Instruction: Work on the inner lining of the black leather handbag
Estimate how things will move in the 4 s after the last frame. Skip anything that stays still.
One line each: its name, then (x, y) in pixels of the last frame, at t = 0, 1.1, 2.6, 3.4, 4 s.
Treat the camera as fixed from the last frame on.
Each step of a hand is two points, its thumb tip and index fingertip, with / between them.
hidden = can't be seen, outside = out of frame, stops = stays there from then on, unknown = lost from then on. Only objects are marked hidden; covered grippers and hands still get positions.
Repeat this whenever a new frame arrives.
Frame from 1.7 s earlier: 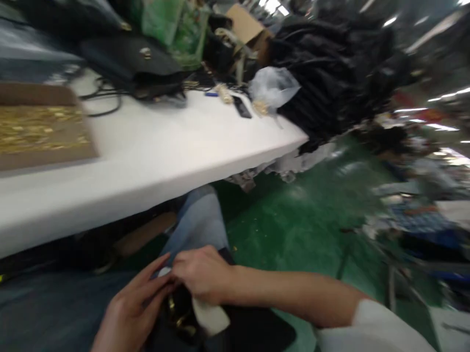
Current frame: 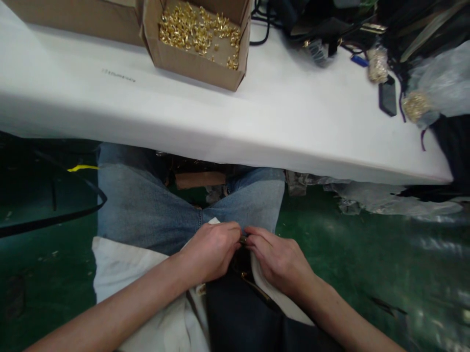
black leather handbag: (242, 308) (248, 303) (246, 303) (244, 293) (242, 295)
left hand: (237, 244)/(236, 251) (244, 236)/(239, 232) (237, 235)/(241, 243) (239, 237)/(235, 253) (236, 239)/(240, 250)

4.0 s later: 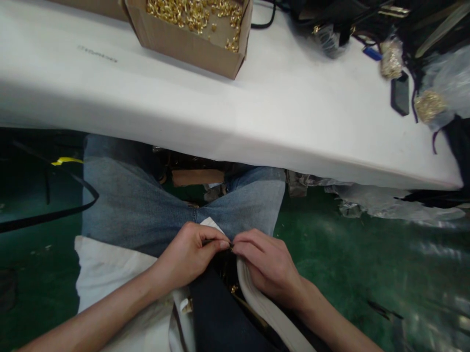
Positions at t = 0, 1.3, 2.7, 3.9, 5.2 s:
black leather handbag: (232, 309) (227, 311) (253, 302) (270, 281) (263, 279)
left hand: (229, 244)/(233, 257) (224, 251)/(234, 260) (222, 258)/(229, 268) (218, 271)/(232, 255) (232, 251)/(239, 250)
right hand: (245, 251)/(234, 255) (246, 267)/(242, 281) (248, 250)/(243, 251) (236, 255)/(246, 259) (254, 261)/(244, 263)

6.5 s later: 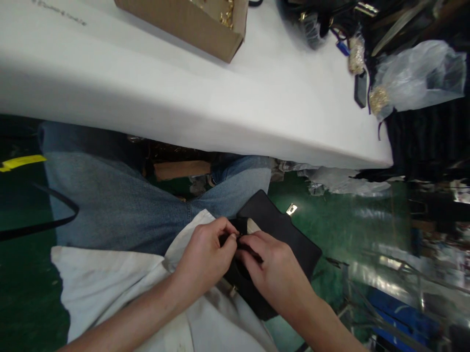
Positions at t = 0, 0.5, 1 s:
right hand: (246, 248)/(238, 246) (241, 240)/(238, 248) (244, 236)/(251, 231)

